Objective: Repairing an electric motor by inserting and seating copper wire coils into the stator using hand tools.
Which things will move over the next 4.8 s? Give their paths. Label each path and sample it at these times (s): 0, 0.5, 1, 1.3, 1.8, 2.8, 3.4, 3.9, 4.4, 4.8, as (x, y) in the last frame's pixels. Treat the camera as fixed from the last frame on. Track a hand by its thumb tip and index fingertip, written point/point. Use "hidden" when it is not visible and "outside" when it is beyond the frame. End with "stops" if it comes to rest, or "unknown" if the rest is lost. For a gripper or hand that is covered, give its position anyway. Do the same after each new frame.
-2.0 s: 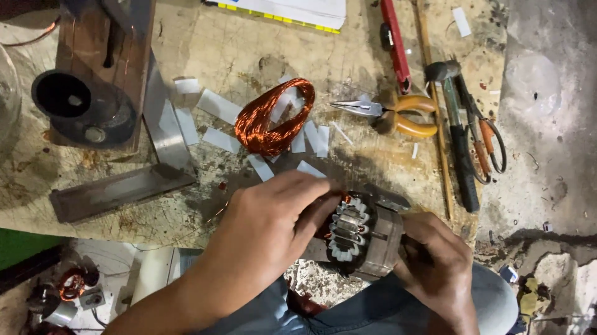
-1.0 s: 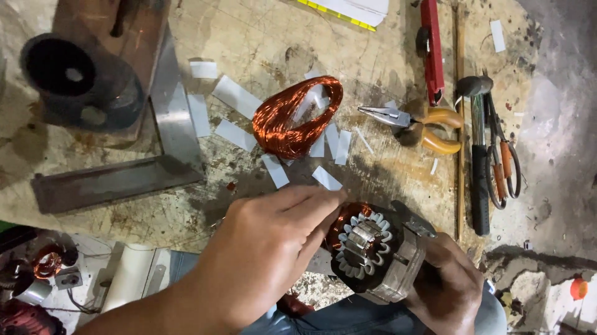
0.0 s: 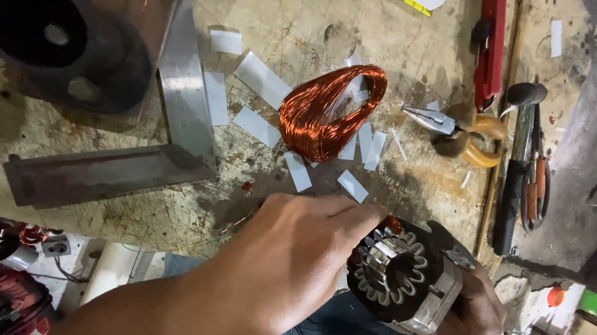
motor stator with copper winding: (405, 274) (406, 272) (410, 272) (398, 262) (392, 262) (412, 265) (388, 255) (374, 246) (376, 247) (365, 242)
left hand: (325, 240)/(376, 224) (363, 240)/(354, 246) (335, 265)/(385, 204) (324, 259)/(385, 199) (336, 263)/(402, 217) (364, 265)/(420, 228) (355, 268)/(394, 218) (342, 259)/(381, 211) (343, 260)/(383, 213) (336, 255)/(373, 206)

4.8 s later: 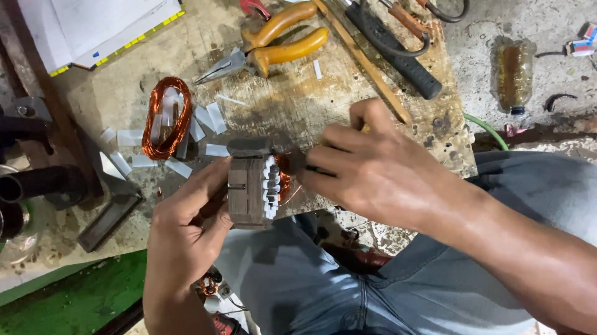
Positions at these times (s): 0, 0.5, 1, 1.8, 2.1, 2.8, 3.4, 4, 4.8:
left hand: (230, 209)/(225, 162) (232, 209)/(225, 163) (230, 211)/(225, 163) (233, 212)/(227, 164) (234, 211)/(227, 165) (241, 210)/(235, 164) (276, 244)/(248, 173) (285, 210)/(236, 160) (284, 208)/(231, 159)
right hand: (327, 181)/(311, 179) (306, 166)/(306, 172) (312, 165)/(304, 172) (296, 170)/(303, 178) (297, 175)/(301, 182) (291, 156)/(307, 158) (343, 188)/(352, 186) (331, 205)/(332, 187) (321, 195)/(322, 178)

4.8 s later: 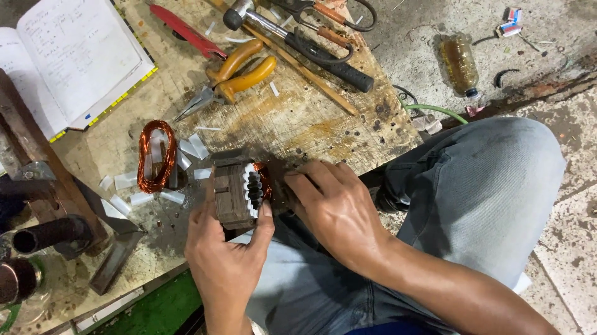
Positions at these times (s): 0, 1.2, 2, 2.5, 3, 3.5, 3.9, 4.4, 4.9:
motor stator with copper winding: (239, 192) (238, 193) (237, 194) (239, 189) (240, 192) (251, 182) (261, 187) (249, 188) (241, 192)
left hand: (265, 210)/(212, 176) (266, 210)/(211, 172) (264, 208)/(221, 182) (198, 210)/(218, 234) (224, 201)/(213, 177) (211, 209)/(213, 175) (209, 213)/(210, 176) (209, 205)/(205, 174) (210, 189)/(208, 169)
right hand: (295, 191)/(292, 176) (286, 179)/(280, 179) (274, 183)/(281, 173) (275, 184)/(288, 177) (277, 183)/(285, 178) (284, 182)/(278, 175) (294, 175)/(288, 168) (280, 183)/(279, 176) (272, 180)/(275, 186)

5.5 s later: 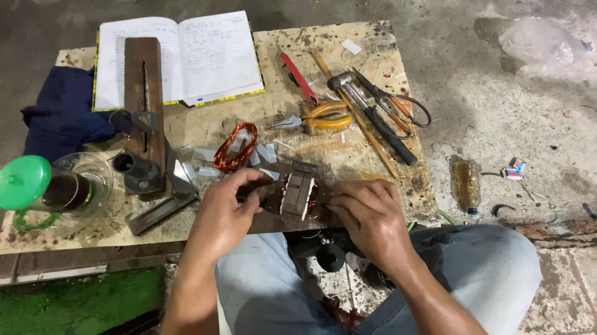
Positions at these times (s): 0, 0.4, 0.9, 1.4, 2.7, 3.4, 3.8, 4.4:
motor stator with copper winding: (298, 194) (299, 194) (310, 194) (310, 194) hidden hidden hidden hidden
thin copper wire strand: (326, 200) (347, 191) (422, 190) (411, 195) (402, 186) (407, 181) (394, 171) (403, 171)
left hand: (257, 199)/(266, 180) (277, 197)/(283, 187) (414, 225)/(416, 185) (408, 192)/(398, 186) (397, 177)/(400, 177) (404, 172)/(410, 168) (395, 162)/(395, 159) (403, 166)/(406, 161)
right hand: (331, 199)/(331, 201) (364, 202)/(365, 204) (420, 193)/(425, 191) (420, 209)/(425, 208) (402, 189)/(398, 192) (413, 184)/(417, 180) (402, 176)/(404, 179) (403, 178)/(398, 176)

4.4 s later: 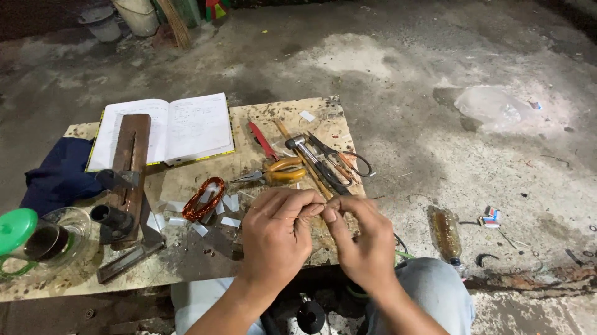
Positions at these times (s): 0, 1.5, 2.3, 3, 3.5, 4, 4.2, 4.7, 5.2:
thin copper wire strand: (322, 207) (314, 202) (319, 203) (312, 203) (306, 225) (307, 211) (303, 220) (299, 204) (308, 212)
left hand: (316, 201)/(317, 197) (313, 200)/(310, 194) (318, 201)/(313, 194) (309, 202)/(306, 197) (307, 209)/(309, 206) (305, 206)/(302, 202) (308, 210)/(305, 206) (297, 202)/(293, 198) (300, 206)/(297, 202)
right hand: (326, 213)/(325, 212) (321, 211)/(326, 204) (326, 209)/(324, 207) (316, 211)/(320, 205) (324, 217)/(322, 227) (316, 222)/(321, 211) (318, 220)/(319, 229) (307, 216)/(316, 210) (311, 221)/(320, 203)

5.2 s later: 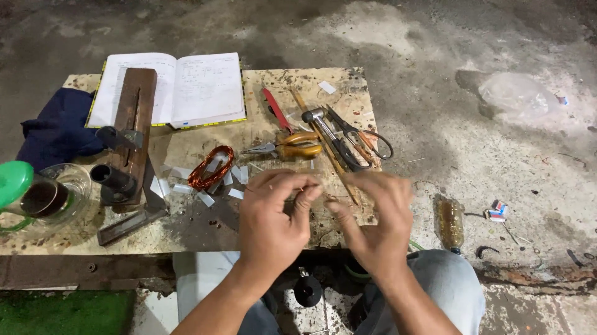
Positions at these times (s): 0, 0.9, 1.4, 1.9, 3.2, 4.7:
thin copper wire strand: (326, 195) (295, 252) (292, 298) (303, 279) (292, 309) (348, 222)
left hand: (319, 188)/(316, 183) (286, 270)/(230, 206) (235, 279)/(236, 304) (226, 267)/(239, 283) (241, 280)/(253, 297) (227, 196)/(245, 186)
right hand: (328, 205)/(339, 186) (335, 265)/(318, 259) (341, 331)/(331, 322) (345, 312)/(338, 308) (306, 331)/(288, 326) (361, 221)/(355, 229)

